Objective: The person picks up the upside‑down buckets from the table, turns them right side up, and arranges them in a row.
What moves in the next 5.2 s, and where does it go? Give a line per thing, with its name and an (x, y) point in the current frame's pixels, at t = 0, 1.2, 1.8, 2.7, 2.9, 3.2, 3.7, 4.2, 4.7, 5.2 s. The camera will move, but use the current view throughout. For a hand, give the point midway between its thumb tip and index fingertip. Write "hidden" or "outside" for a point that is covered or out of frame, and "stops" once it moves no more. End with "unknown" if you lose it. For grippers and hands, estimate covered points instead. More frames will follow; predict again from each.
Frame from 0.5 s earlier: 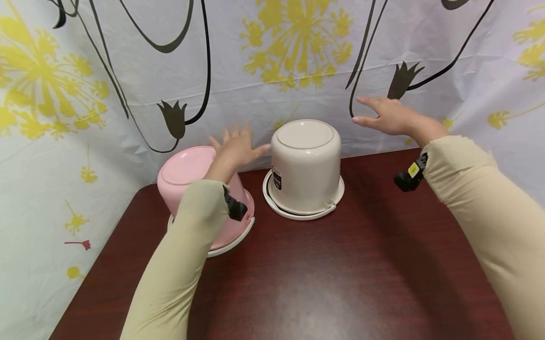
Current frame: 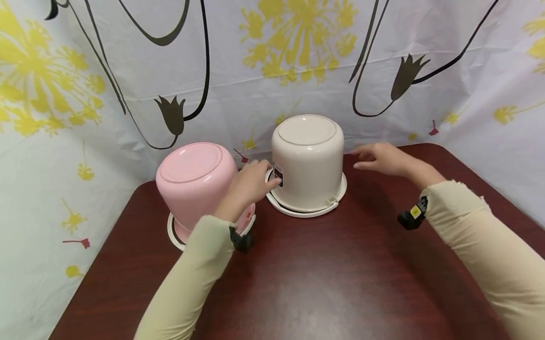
beige plastic bucket: (307, 166) (307, 166) (309, 162) (318, 144) (319, 142) (319, 138) (324, 131) (326, 145) (327, 151) (319, 142)
left hand: (280, 174) (297, 213) (299, 208) (311, 186) (318, 184) (322, 177) (324, 163) (315, 155) (297, 145) (274, 140)
right hand: (358, 161) (349, 194) (351, 192) (367, 176) (373, 170) (380, 158) (388, 131) (380, 116) (373, 111) (373, 121)

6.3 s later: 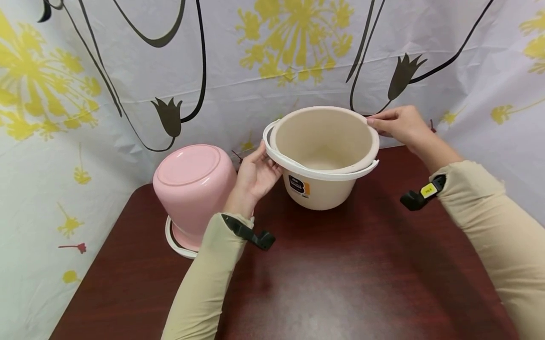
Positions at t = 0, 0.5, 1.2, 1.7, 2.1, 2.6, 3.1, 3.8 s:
left hand: (274, 141) (277, 144) (277, 145) (274, 156) (279, 167) (282, 167) (274, 174) (247, 197)
right hand: (371, 121) (371, 124) (371, 125) (372, 125) (371, 125) (371, 124) (371, 113) (309, 149)

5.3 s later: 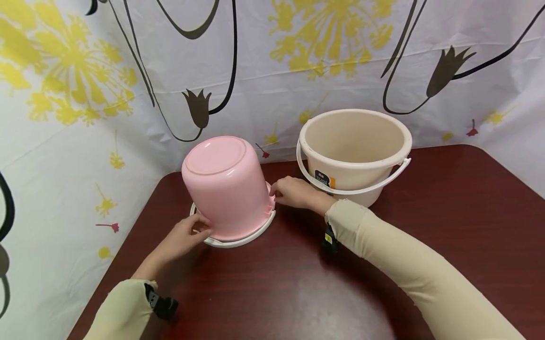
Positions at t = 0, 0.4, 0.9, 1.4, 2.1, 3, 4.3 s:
pink plastic bucket: (229, 191) (229, 191) (229, 191) (229, 186) (227, 168) (210, 162) (216, 158)
left hand: (217, 228) (219, 237) (221, 243) (220, 238) (214, 215) (187, 194) (163, 143)
right hand: (278, 198) (279, 204) (280, 206) (279, 205) (276, 184) (265, 160) (271, 124)

